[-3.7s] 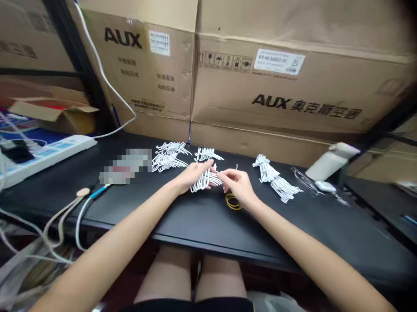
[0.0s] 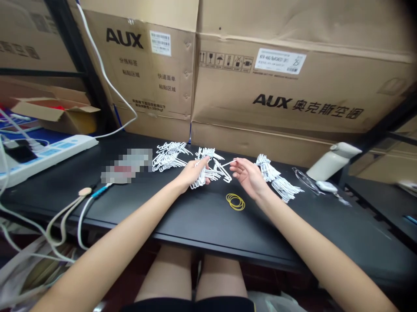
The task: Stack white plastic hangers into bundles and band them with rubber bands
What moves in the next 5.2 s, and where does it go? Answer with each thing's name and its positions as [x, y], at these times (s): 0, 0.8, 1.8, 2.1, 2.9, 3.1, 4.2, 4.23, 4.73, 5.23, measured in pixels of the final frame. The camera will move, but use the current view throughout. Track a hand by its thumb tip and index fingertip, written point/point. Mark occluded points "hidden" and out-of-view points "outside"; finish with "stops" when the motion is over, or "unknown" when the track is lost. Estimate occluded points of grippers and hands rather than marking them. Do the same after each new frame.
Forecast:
white plastic hanger: [223, 170] [225, 167] [212, 169] [212, 172] [211, 174] [211, 174] hidden hidden hidden hidden
left hand: [211, 157]/[209, 170] [208, 156]/[207, 168] [206, 154]/[206, 166] [209, 156]/[208, 169] [211, 158]/[211, 165] [211, 157]/[211, 167] [218, 166]/[217, 172] stops
right hand: [237, 159]/[235, 161] [239, 159]/[239, 160] [228, 165]/[228, 172] [227, 166]/[227, 174] [223, 172]/[225, 182] [224, 171]/[224, 180] [219, 178]/[215, 188] [219, 178]/[215, 188] [217, 178]/[217, 187] [218, 179]/[223, 190]

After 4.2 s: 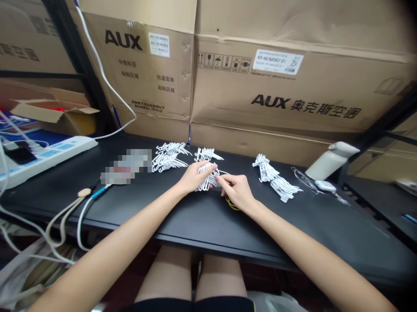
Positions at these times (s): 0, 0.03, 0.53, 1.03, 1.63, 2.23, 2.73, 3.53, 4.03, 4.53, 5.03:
white plastic hanger: hidden hidden hidden hidden [216, 172] [231, 175] [229, 180] [216, 179] [213, 176] [211, 175] [210, 178]
right hand: [218, 178]/[214, 188] [218, 179]/[214, 188] [216, 178]/[216, 187] [217, 179]/[222, 191] [225, 176]/[220, 174] [239, 182]/[236, 177] [238, 187]/[234, 183] [227, 182]/[225, 179] [223, 177]/[222, 175] stops

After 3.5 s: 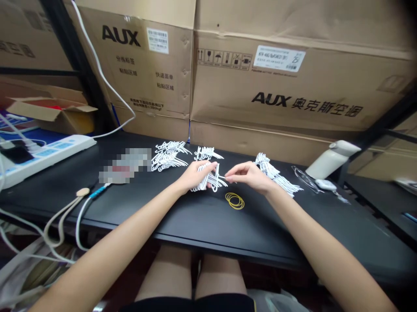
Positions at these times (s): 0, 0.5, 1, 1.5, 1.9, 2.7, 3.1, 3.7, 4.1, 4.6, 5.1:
left hand: [218, 164]/[216, 173] [214, 160]/[214, 168] [211, 158]/[212, 165] [213, 159]/[215, 167] [214, 161]/[216, 168] [216, 164]/[216, 173] [218, 165]/[217, 175] [218, 163]/[217, 172] [217, 164]/[217, 172] [218, 167]/[218, 172] [219, 169]/[215, 178]
right hand: [227, 181]/[225, 178] [223, 176]/[223, 173] [222, 174]/[222, 172] [220, 174]/[222, 172] [219, 176]/[218, 174] [214, 179]/[216, 183] [215, 177]/[217, 184] [218, 173]/[216, 182] [213, 177]/[214, 182] [215, 176]/[217, 170] [212, 183]/[219, 177]

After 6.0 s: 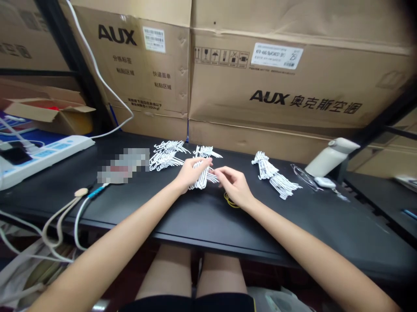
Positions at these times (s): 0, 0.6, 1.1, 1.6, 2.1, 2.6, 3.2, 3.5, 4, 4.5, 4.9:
bundle of white plastic hangers: [203, 177] [186, 163] [198, 172] [201, 176] [201, 177] [201, 178] [204, 180] stops
white plastic hanger: hidden [208, 167] [227, 163] [226, 171] [221, 175] [220, 179] [215, 176] [212, 177] hidden hidden hidden
left hand: [212, 159]/[212, 166] [182, 145]/[186, 150] [207, 155]/[206, 160] [213, 162]/[212, 167] [214, 162]/[212, 167] [215, 164]/[212, 169] [216, 165]/[213, 174] [216, 166]/[214, 170] [218, 169]/[216, 172] [218, 167]/[215, 170] [219, 171]/[216, 172]
right hand: [216, 173]/[212, 176] [219, 181]/[213, 173] [231, 168]/[231, 170] [232, 178]/[232, 179] [229, 183]/[228, 183] [230, 186]/[229, 186] [223, 182]/[221, 182] [219, 182]/[217, 183] [216, 186]/[216, 187] [211, 184]/[217, 196] [211, 186]/[213, 192]

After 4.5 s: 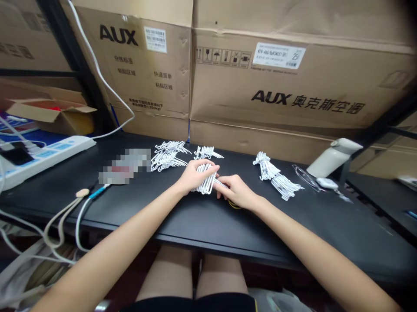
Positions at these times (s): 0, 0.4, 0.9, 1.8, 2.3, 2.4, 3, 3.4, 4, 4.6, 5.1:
bundle of white plastic hangers: [207, 181] [206, 181] [178, 160] [199, 170] [205, 176] [206, 177] [207, 180] stops
white plastic hanger: hidden hidden [196, 167] [228, 167] [224, 174] [223, 175] [219, 179] [216, 183] [217, 183] hidden hidden
left hand: [220, 168]/[217, 170] [221, 171]/[218, 173] [176, 141]/[176, 144] [209, 155]/[207, 159] [218, 163]/[215, 167] [219, 164]/[217, 168] [221, 167]/[216, 170] [222, 171]/[217, 173] [221, 171]/[218, 173] [220, 171]/[216, 172] [216, 170]/[215, 171]
right hand: [213, 185]/[219, 197] [213, 186]/[215, 192] [208, 172]/[207, 166] [232, 172]/[235, 173] [229, 179]/[231, 180] [228, 179]/[229, 180] [224, 180]/[223, 182] [222, 184]/[222, 186] [225, 183]/[224, 185] [223, 184]/[221, 185] [221, 183]/[219, 185]

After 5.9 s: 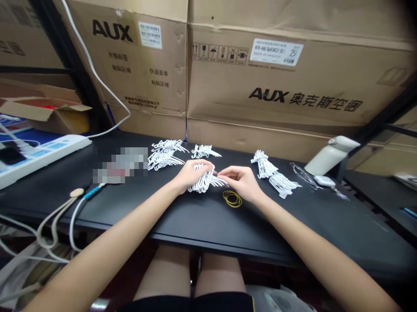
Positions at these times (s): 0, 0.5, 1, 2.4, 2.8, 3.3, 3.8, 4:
left hand: [214, 167]/[214, 168] [213, 168]/[215, 169] [219, 173]/[216, 171] [224, 181]/[221, 171] [218, 189]/[219, 168] [221, 179]/[218, 171] [216, 164]/[213, 167] [215, 162]/[213, 167]
right hand: [218, 178]/[218, 178] [219, 177]/[218, 176] [214, 186]/[212, 186] [218, 183]/[216, 186] [219, 184]/[219, 187] [216, 187]/[217, 188] [209, 193]/[210, 190] [210, 188]/[211, 189]

